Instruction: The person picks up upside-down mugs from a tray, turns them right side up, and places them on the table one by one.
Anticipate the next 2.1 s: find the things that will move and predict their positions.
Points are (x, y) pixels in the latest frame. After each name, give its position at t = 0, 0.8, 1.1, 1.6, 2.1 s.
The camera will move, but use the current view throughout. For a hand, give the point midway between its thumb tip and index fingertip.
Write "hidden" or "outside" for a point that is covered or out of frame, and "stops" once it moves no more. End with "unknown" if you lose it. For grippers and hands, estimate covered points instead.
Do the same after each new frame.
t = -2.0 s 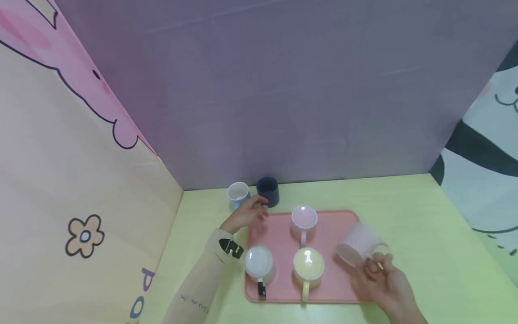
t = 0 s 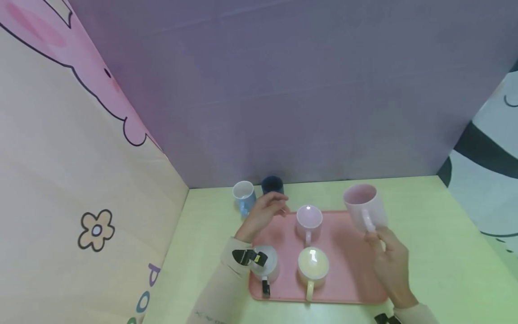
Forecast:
pink mug: (365, 208) (357, 209) (354, 207) (351, 207) (347, 209)
left hand: (287, 199) (307, 206) (315, 209) (327, 214) (332, 215)
right hand: (368, 236) (358, 236) (356, 233) (352, 236) (349, 239)

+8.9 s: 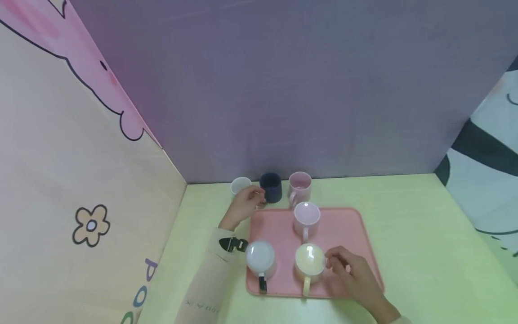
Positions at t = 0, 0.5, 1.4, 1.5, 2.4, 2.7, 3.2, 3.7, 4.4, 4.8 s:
white mug with black handle: (261, 259) (261, 259) (260, 257) (260, 256) (261, 252) (261, 251) (261, 252) (267, 240) (272, 215) (273, 208)
left hand: (265, 194) (245, 217) (236, 250) (236, 252) (238, 254) (239, 255) (239, 257) (240, 258) (242, 257) (244, 252)
right hand: (329, 258) (288, 258) (268, 287) (269, 286) (266, 276) (267, 278) (265, 275) (273, 254) (277, 234) (281, 232)

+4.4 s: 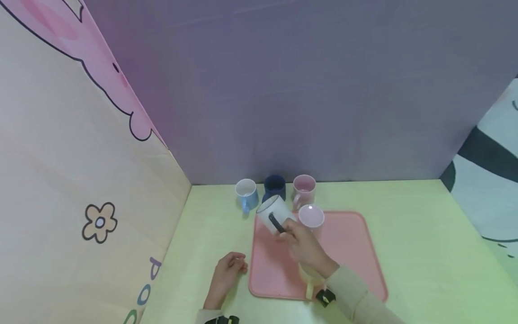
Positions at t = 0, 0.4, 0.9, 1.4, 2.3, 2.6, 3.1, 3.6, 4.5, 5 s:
white mug with black handle: (276, 215) (278, 208) (282, 204) (294, 200) (313, 194) (316, 194) (317, 196) (309, 195) (332, 176) (333, 186)
left hand: (245, 258) (247, 253) (253, 239) (267, 223) (303, 218) (310, 220) (309, 223) (302, 214) (326, 188) (328, 192)
right hand: (281, 235) (285, 234) (288, 233) (298, 231) (313, 226) (316, 225) (310, 228) (334, 230) (361, 248) (362, 255)

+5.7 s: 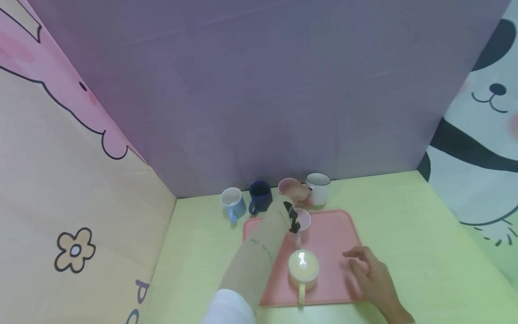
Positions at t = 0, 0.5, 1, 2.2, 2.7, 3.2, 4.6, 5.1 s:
pink mug: (302, 223) (302, 223) (302, 223) hidden hidden hidden (282, 208) (287, 206)
right hand: (349, 256) (351, 262) (350, 264) (345, 268) (344, 269) (344, 270) (342, 267) (341, 260)

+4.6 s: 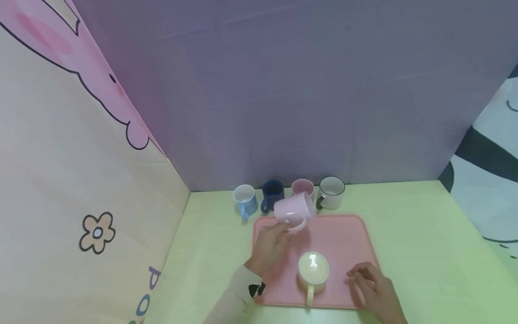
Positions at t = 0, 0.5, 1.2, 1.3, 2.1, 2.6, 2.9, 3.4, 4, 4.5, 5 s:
pink mug: (295, 208) (300, 206) (305, 207) (306, 207) (309, 212) (312, 216) (313, 217) (317, 216) (347, 208) (360, 197) (366, 191)
left hand: (297, 228) (300, 228) (308, 234) (309, 236) (312, 241) (314, 246) (314, 248) (316, 246) (305, 252) (297, 256) (291, 266)
right hand: (353, 273) (352, 266) (336, 243) (334, 240) (329, 235) (330, 237) (333, 237) (338, 235) (360, 226) (368, 214) (372, 203)

